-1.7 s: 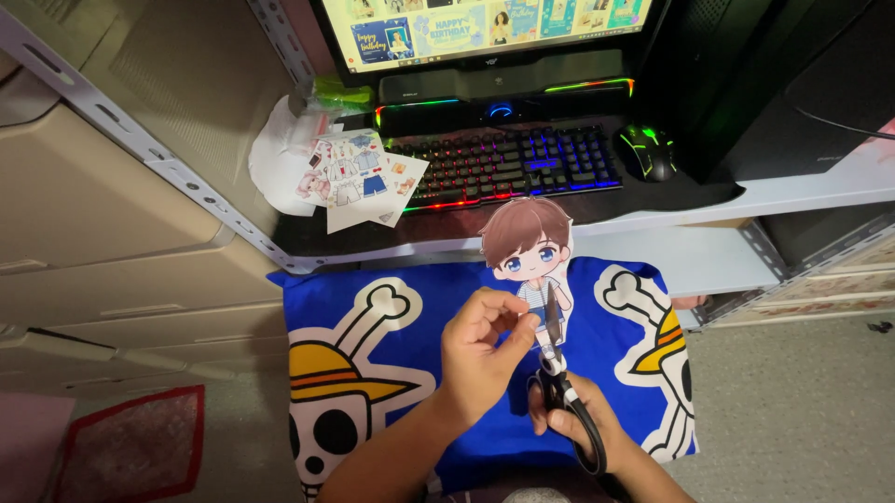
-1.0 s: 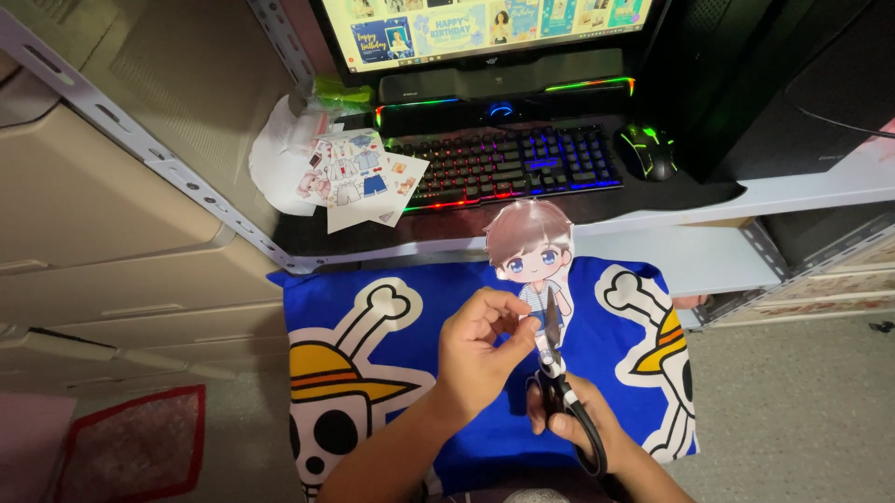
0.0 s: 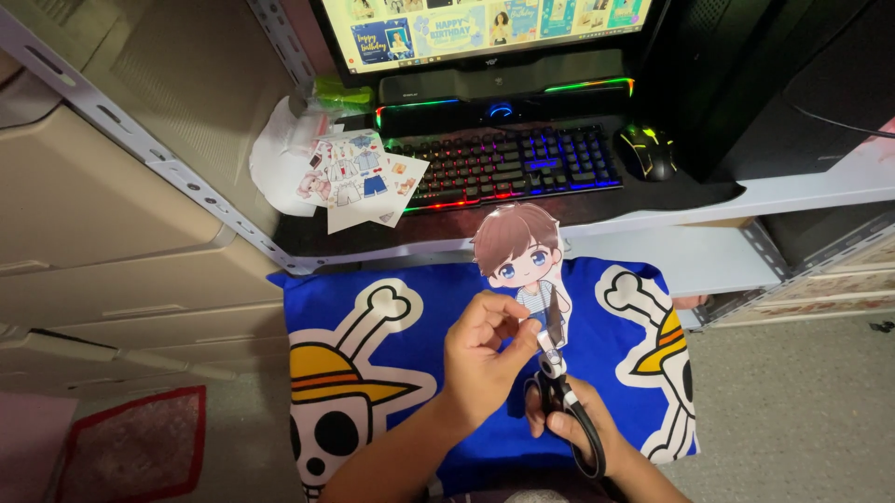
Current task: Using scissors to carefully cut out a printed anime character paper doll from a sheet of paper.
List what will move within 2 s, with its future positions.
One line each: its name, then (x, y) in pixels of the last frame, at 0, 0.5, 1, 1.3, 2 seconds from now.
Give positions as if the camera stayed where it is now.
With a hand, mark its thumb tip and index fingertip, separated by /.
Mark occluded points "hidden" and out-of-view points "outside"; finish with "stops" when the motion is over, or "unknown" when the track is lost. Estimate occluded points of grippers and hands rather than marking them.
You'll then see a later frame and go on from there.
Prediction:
anime boy paper doll: (527, 271) (528, 271) (527, 272) (527, 271) (544, 297)
black-handled scissors: (557, 381) (557, 380) (558, 378) (557, 378) (583, 381)
left hand: (537, 326)/(525, 318) (538, 327)/(525, 318) (539, 326)/(523, 317) (526, 313)/(513, 307) (536, 304)/(560, 240)
right hand: (549, 415)/(537, 417) (549, 413)/(538, 418) (550, 412)/(537, 408) (547, 411)/(536, 408) (571, 413)/(574, 406)

